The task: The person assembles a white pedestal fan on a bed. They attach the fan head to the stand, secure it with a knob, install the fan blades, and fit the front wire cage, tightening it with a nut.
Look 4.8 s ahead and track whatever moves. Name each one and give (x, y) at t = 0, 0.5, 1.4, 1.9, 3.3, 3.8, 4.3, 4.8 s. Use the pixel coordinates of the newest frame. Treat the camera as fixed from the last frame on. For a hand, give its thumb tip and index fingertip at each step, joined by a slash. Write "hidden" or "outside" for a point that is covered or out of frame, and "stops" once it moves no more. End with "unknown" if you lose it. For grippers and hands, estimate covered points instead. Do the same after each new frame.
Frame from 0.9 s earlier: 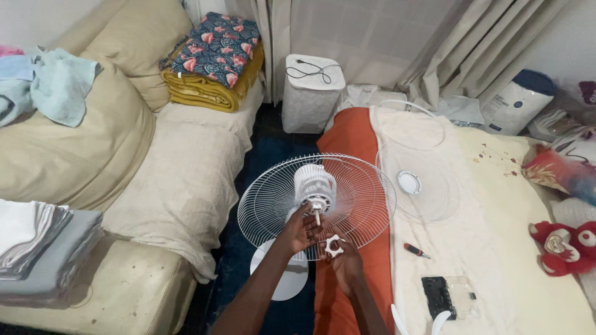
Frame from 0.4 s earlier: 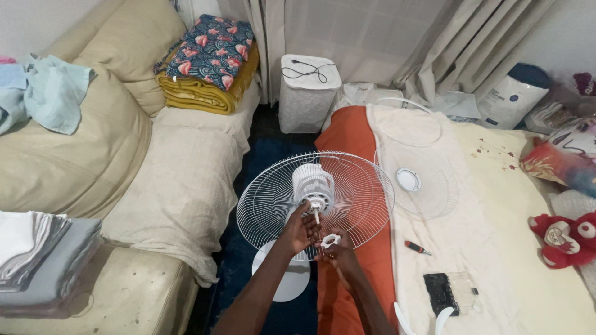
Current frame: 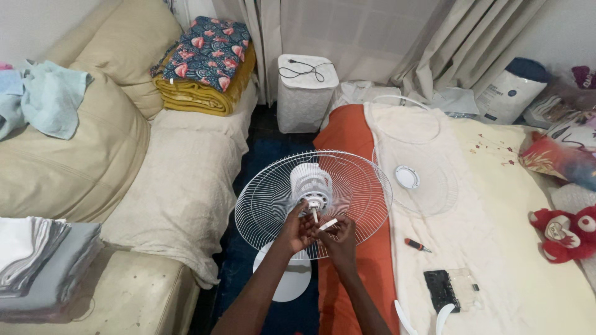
white plastic lock nut: (328, 225) (318, 221) (326, 237) (317, 225) (317, 207) (316, 206) (314, 209) (314, 213)
right hand: (319, 230)/(335, 215) (309, 229)/(326, 215) (326, 238)/(326, 223) (322, 231)/(326, 222) (309, 214)/(323, 212) (303, 211)/(327, 209) (302, 211)/(323, 216) (303, 216)/(326, 211)

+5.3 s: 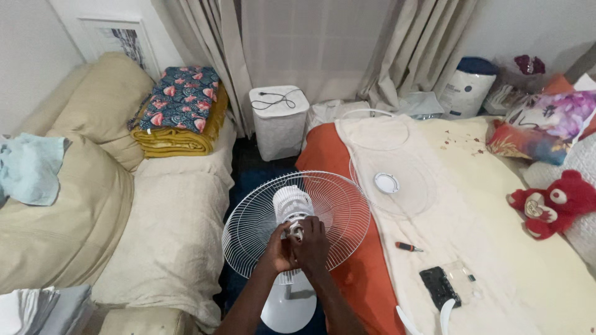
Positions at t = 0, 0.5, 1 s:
white plastic lock nut: (297, 229) (298, 222) (300, 217)
right hand: (288, 235)/(301, 222) (289, 227)/(306, 217) (288, 223)/(309, 220)

